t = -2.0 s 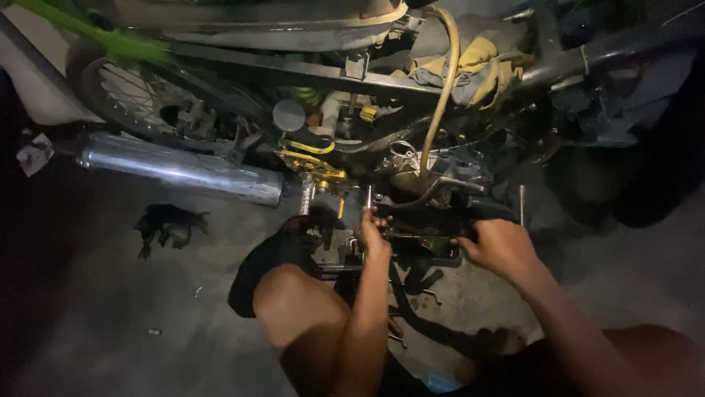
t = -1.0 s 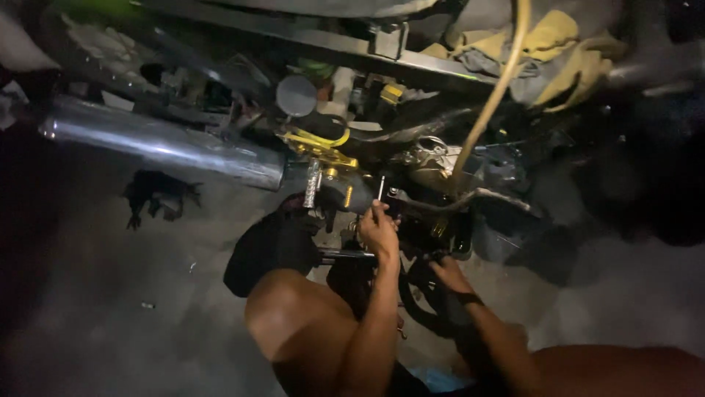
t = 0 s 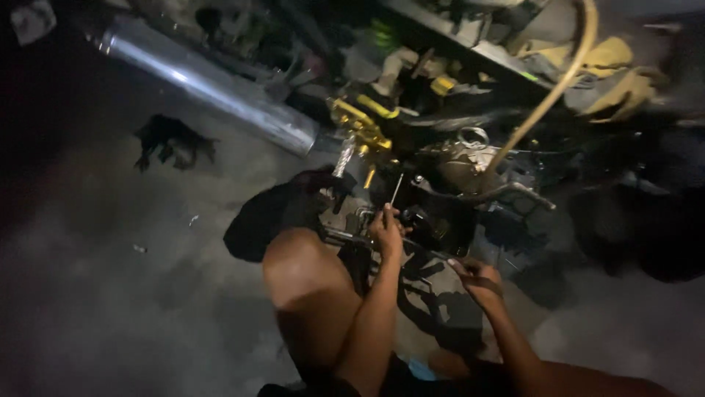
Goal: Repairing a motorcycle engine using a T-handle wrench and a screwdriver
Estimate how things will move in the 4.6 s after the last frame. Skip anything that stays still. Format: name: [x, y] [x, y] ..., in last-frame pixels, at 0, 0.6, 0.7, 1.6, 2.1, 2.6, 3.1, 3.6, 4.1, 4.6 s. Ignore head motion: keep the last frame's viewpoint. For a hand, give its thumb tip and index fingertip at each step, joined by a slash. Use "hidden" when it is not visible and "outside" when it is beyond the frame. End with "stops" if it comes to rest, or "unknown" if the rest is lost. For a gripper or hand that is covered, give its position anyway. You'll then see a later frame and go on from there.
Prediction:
long T-handle wrench: [452, 260] [482, 264] [484, 264] [479, 263] [483, 263] [489, 264] [484, 262] [482, 249] [456, 258] [488, 271]
long silver hex key: [395, 192] [403, 199] [406, 200] [411, 201] [414, 200] [415, 201] [420, 201] [428, 206] [424, 210] [430, 213]
left hand: [387, 207]/[398, 215] [396, 207]/[410, 214] [399, 206]/[414, 214] [404, 209]/[420, 218] [406, 210]/[422, 219] [408, 210]/[424, 219] [413, 209]/[429, 215] [422, 215]/[432, 219] [416, 218]/[426, 217] [422, 219]/[438, 221]
right hand: [453, 262]/[462, 270] [489, 271]/[514, 282] [491, 272]/[515, 282] [487, 266]/[512, 279] [491, 267]/[515, 274] [497, 268]/[522, 277] [486, 264]/[514, 279] [502, 259]/[501, 261] [465, 268]/[464, 267] [495, 280]/[515, 285]

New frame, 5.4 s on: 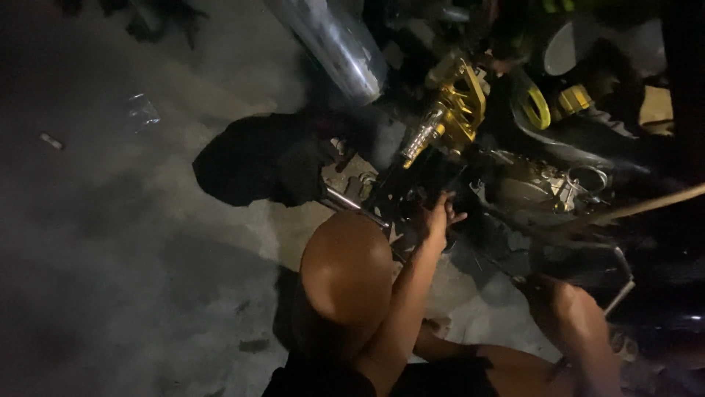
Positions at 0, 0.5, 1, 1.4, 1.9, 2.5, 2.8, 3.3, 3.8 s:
long T-handle wrench: [512, 278] [513, 279] [485, 272] [447, 274] [494, 266] [552, 330] [602, 356] [551, 327] [502, 318]
long silver hex key: [452, 187] hidden hidden hidden hidden [446, 199] [421, 203] [417, 201] [460, 224]
left hand: [446, 195]/[452, 198] [460, 194]/[456, 189] [450, 198]/[457, 205] [447, 188]/[447, 184] [410, 190]/[415, 193] [441, 209]/[441, 207] [421, 213]/[412, 212] [411, 206]/[415, 209] [448, 243]/[442, 238]
right hand: [534, 300]/[540, 292] [530, 292]/[532, 300] [484, 272]/[486, 277] [464, 272]/[468, 273] [488, 276]/[487, 266] [492, 308]/[490, 299] [516, 313]/[513, 305] [499, 310]/[504, 308] [476, 291]/[477, 290]

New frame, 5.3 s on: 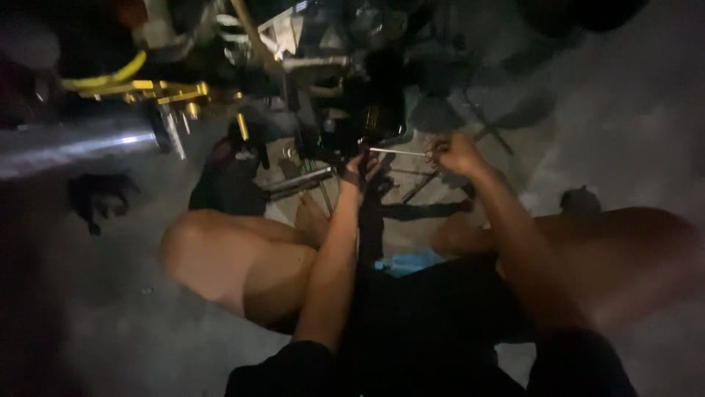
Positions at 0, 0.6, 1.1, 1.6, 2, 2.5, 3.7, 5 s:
long T-handle wrench: [441, 173] [441, 173] [441, 173] [441, 173] [441, 173] [430, 165] hidden [620, 7]
long silver hex key: [401, 152] [417, 169] stops
left hand: [359, 152]/[363, 153] [334, 198]/[318, 193] [333, 202]/[331, 205] [346, 203]/[346, 203] [405, 176]/[411, 165] [418, 180]/[410, 188] [410, 66]/[413, 63] [375, 49]/[378, 48]
right hand: [432, 157]/[432, 154] [454, 165]/[458, 172] [453, 173]/[460, 180] [447, 161]/[459, 165] [450, 135]/[448, 136] [460, 159]/[463, 157] [638, 28]/[586, 32] [578, 99]/[579, 51]

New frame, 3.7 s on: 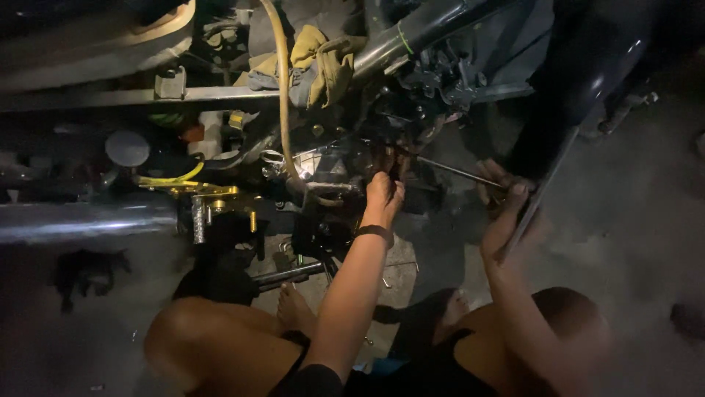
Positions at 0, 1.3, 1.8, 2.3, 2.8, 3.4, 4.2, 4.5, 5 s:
long T-handle wrench: [474, 178] [475, 190] [401, 223] [372, 217] [369, 211] [425, 209] [466, 217] [477, 219] [483, 230]
short T-handle socket wrench: [328, 276] [328, 276] [328, 276] [322, 272] [317, 279] [335, 265] [367, 278] [366, 273] [367, 273]
left hand: [386, 176]/[389, 174] [359, 161]/[362, 160] [369, 230]/[378, 223] [329, 274]/[322, 280] [325, 284]/[327, 286] [348, 286]/[349, 288] [370, 285]/[370, 292] [372, 292]/[368, 303] [369, 295]/[363, 304]
right hand: [525, 178]/[499, 175] [502, 216]/[498, 185] [472, 230]/[472, 220] [465, 218]/[463, 208] [461, 217]/[460, 208] [485, 209]/[473, 201] [474, 212]/[467, 204] stops

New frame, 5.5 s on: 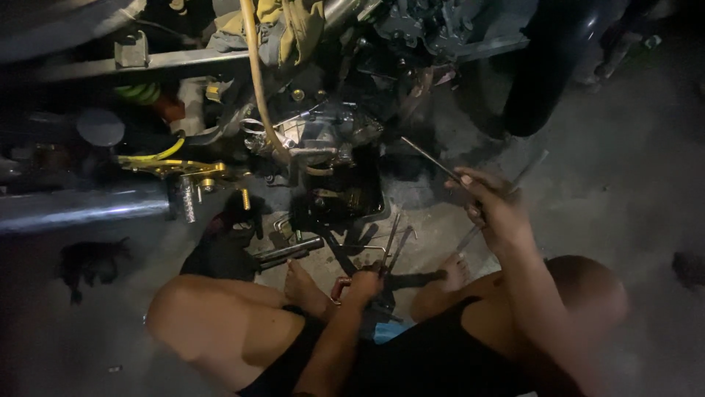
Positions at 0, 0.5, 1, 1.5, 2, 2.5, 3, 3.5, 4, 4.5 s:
long T-handle wrench: [452, 174] [453, 182] [448, 184] [429, 212] [423, 198] [472, 240] stops
long silver hex key: [397, 232] [397, 232] [381, 242] [368, 251] [365, 251] [357, 233] [355, 215] [364, 165] [416, 205] [443, 161]
short T-handle socket wrench: [389, 248] [398, 251] [393, 238] [393, 238] [393, 238] [393, 238] [392, 234] [383, 239] [451, 263] [647, 247]
left hand: [385, 278]/[379, 265] [386, 278]/[390, 272] [384, 240]/[376, 239] [385, 256]/[385, 253] [368, 266]/[365, 272] [361, 247]/[359, 232] [371, 236]/[366, 232] [390, 207]/[381, 179] [388, 217]/[402, 196] [416, 146]/[423, 138]
right hand: [463, 178]/[456, 171] [468, 184]/[461, 175] [469, 172]/[466, 186] [462, 216]/[461, 223] [450, 212]/[450, 213] [400, 238]/[408, 244] [391, 249]/[396, 251] [429, 219]/[430, 184] [443, 196]/[444, 193] [465, 191]/[464, 193]

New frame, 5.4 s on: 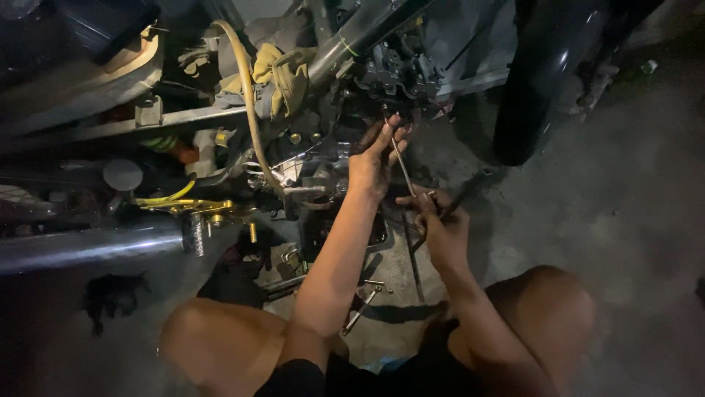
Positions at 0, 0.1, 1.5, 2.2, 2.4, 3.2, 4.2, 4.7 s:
short T-handle socket wrench: [438, 216] [440, 219] [427, 236] [417, 242] [418, 243] [437, 212] [408, 229] [408, 223]
left hand: [389, 128]/[388, 121] [391, 125]/[389, 121] [407, 161]/[396, 140] [403, 165]/[396, 146] [401, 162]/[395, 144] [399, 162]/[406, 160] stops
right hand: [424, 194]/[411, 189] [428, 192]/[414, 187] [423, 202]/[421, 194] [418, 209]/[413, 197] [420, 208]/[414, 197] [487, 178]/[479, 180] [497, 180]/[508, 171] [510, 181]/[524, 168]

